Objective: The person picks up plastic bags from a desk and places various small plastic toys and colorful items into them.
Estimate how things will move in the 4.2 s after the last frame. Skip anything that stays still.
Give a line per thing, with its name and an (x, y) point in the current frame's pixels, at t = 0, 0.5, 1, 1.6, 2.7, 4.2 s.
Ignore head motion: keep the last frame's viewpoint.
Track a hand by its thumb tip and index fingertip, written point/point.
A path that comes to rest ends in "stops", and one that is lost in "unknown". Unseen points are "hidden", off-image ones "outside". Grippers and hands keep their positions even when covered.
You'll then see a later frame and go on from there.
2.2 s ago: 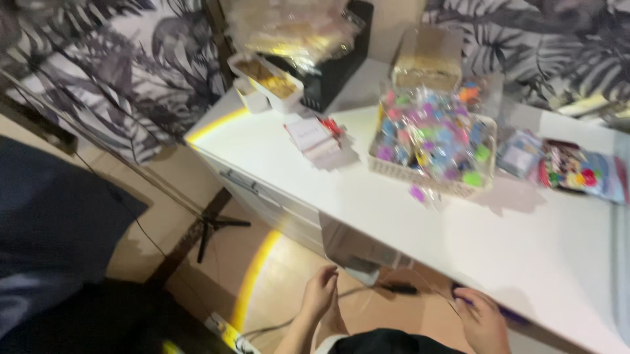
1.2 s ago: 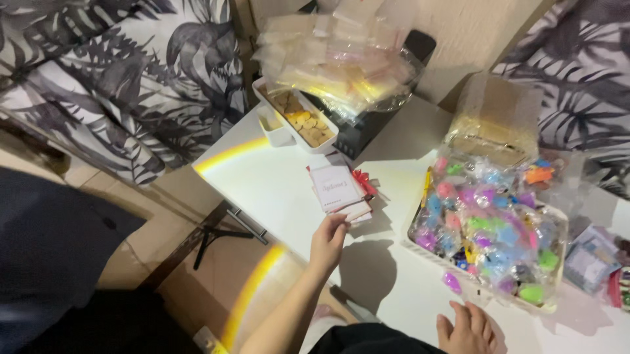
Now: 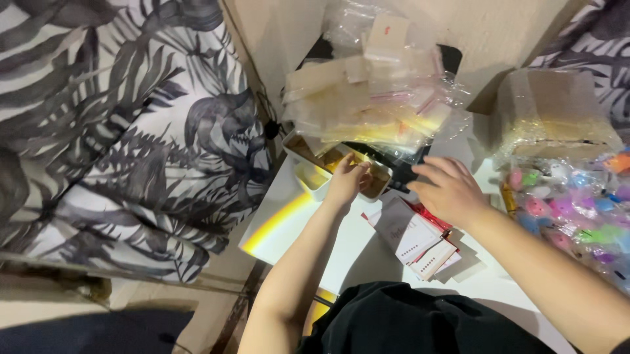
pack of clear plastic bags: hidden (363, 136) (370, 149) (367, 155) (355, 141) (353, 148)
left hand: (368, 165)/(354, 157) (390, 150)/(390, 157) (378, 167)/(380, 174) (377, 167)/(382, 167) (364, 159)/(361, 152) (375, 164)/(366, 170)
right hand: (417, 186)/(415, 185) (396, 139)/(399, 142) (406, 137)/(405, 140) (406, 172)/(397, 152) (372, 179)/(360, 144) (382, 125)/(390, 131)

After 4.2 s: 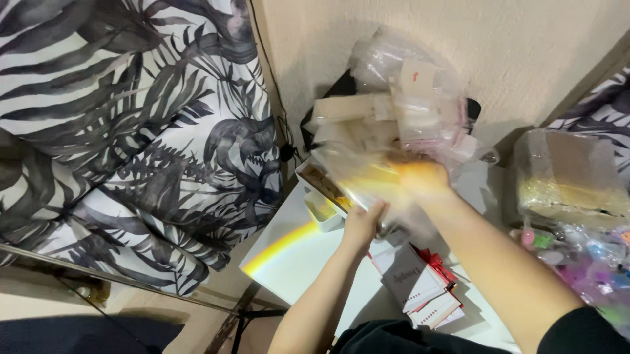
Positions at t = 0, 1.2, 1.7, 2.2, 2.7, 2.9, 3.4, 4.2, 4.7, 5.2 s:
pack of clear plastic bags: (366, 185) (334, 278) (312, 308) (317, 293) (307, 299) (304, 294) (309, 296) stops
single clear plastic bag: hidden hidden hidden hidden hidden (351, 280) (353, 287) (421, 290) outside outside
left hand: (387, 204)/(377, 207) (319, 310)/(310, 283) (319, 328)/(300, 320) (305, 322)/(279, 322) outside/(377, 326) (379, 351)/(381, 322) outside/(394, 333) (365, 340)/(368, 313) (424, 350)/(411, 299) outside
right hand: (397, 166)/(405, 172) (422, 186)/(415, 171) (367, 352)/(364, 335) (367, 327)/(361, 322) (370, 299)/(369, 314) (377, 309)/(375, 306) (386, 292)/(390, 319) (462, 276)/(459, 281) outside outside

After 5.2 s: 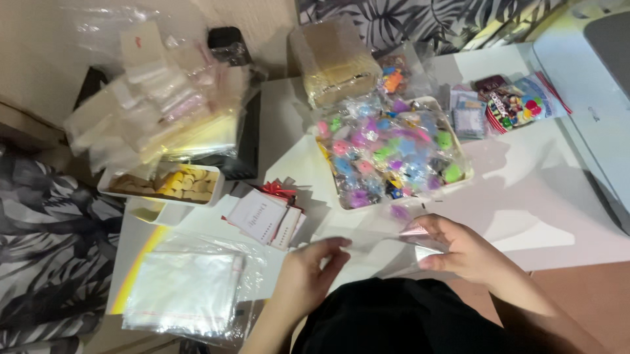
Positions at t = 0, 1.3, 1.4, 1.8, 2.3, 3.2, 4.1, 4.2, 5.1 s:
single clear plastic bag: (379, 256) (307, 300) (345, 294) (346, 292) (316, 312) (325, 321) (290, 321) (299, 310) (361, 263)
left hand: (345, 255)/(348, 244) (271, 307)/(275, 315) (298, 298)/(306, 306) (334, 353)/outside outside/(282, 325) outside (316, 350)/(305, 313) (345, 352)/(326, 306) (364, 283)/(350, 274)
right hand: (419, 264)/(407, 229) (417, 260)/(410, 255) (394, 288)/(388, 284) (343, 339)/(338, 338) (346, 319)/(345, 320) (328, 255)/(308, 224) outside/(335, 309) outside/(346, 300) (413, 245)/(397, 240)

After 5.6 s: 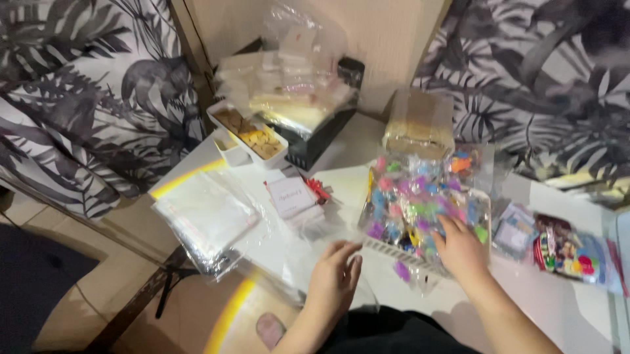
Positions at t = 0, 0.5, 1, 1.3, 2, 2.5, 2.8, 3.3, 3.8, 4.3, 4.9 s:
single clear plastic bag: (335, 246) (338, 246) (338, 263) (351, 244) (345, 265) (367, 258) (372, 249) (386, 264) (372, 263) (388, 258) (394, 262)
wrapped blue toy: (448, 218) (468, 213) (404, 260) (394, 273) (327, 275) hidden hidden hidden hidden hidden hidden
wrapped blue toy: hidden (434, 243) (434, 243) (434, 243) (410, 236) (382, 256) hidden hidden hidden hidden hidden
wrapped blue toy: hidden hidden hidden hidden hidden (438, 243) (438, 243) (438, 243) (461, 210) (386, 263) hidden
left hand: (360, 259)/(361, 247) (356, 263)/(358, 231) (374, 258)/(360, 223) (370, 271)/(384, 236) (372, 274)/(360, 228) (378, 270)/(368, 219) (372, 274)/(355, 225) (365, 282)/(357, 234) (375, 266)/(360, 222) (378, 275)/(361, 227) (373, 281)/(366, 231)
right hand: (434, 232)/(440, 215) (479, 211)/(483, 202) (421, 251)/(410, 243) (407, 274)/(395, 267) (401, 239)/(392, 215) (381, 270)/(370, 254) (394, 262)/(370, 232) (428, 255)/(435, 224) (470, 219)/(461, 201) (415, 270)/(404, 247) (437, 248)/(439, 229)

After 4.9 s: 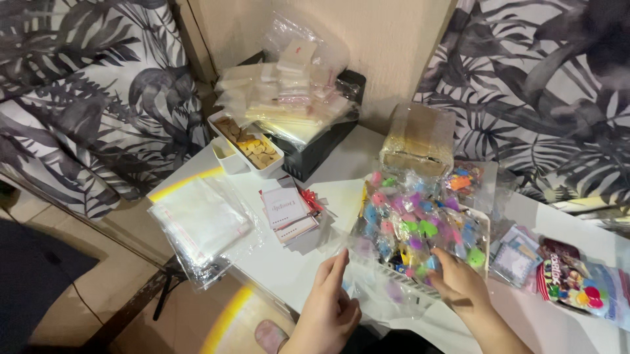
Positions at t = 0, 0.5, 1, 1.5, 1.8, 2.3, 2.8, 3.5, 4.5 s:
single clear plastic bag: (374, 285) (374, 282) (365, 275) (351, 276) (349, 273) (358, 271) (351, 270) (354, 268) (345, 276)
wrapped blue toy: (432, 264) (405, 290) (352, 272) hidden hidden hidden hidden hidden hidden
wrapped blue toy: (371, 212) (371, 212) (371, 212) (371, 212) (372, 210) (394, 200) (347, 276) hidden hidden
left hand: (351, 304)/(348, 250) (364, 306)/(358, 248) (343, 310)/(323, 251) (333, 304)/(302, 249) (334, 299)/(306, 247) (345, 286)/(319, 237) (345, 288)/(314, 239) (339, 287)/(309, 236) (336, 289)/(307, 240)
right hand: (430, 271)/(434, 250) (408, 293)/(399, 280) (351, 268)/(346, 231) (365, 225)/(370, 202) (375, 218)/(372, 208) (398, 208)/(396, 196) (361, 259)/(351, 237) (383, 231)/(364, 223) (373, 224)/(368, 217)

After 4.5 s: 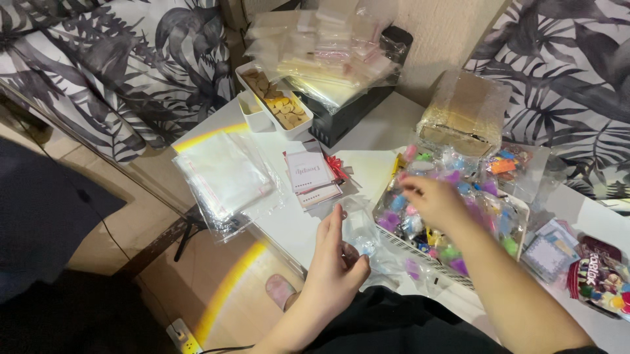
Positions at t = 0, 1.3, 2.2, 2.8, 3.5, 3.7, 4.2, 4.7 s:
single clear plastic bag: (372, 246) (386, 242) (390, 251) (390, 245) (356, 246) (349, 248) (345, 246) (335, 229)
wrapped blue toy: (399, 203) (383, 248) hidden hidden hidden hidden hidden hidden
wrapped blue toy: hidden (493, 215) (499, 224) (402, 250) hidden hidden hidden hidden
wrapped blue toy: (507, 218) (507, 218) (507, 218) (507, 218) (507, 218) (507, 218) (495, 230) (492, 217)
left hand: (361, 258)/(336, 205) (370, 264)/(362, 208) (369, 264)/(360, 209) (379, 267)/(369, 210) (334, 248)/(315, 201) (328, 248)/(319, 205) (312, 247)/(319, 210) (305, 231)/(320, 196)
right hand: (406, 196)/(399, 188) (386, 256)/(386, 233) (499, 232)/(499, 227) (411, 261)/(401, 235) (478, 244)/(488, 232) (484, 245)/(486, 239) (496, 244)/(497, 230) (517, 239)/(531, 234)

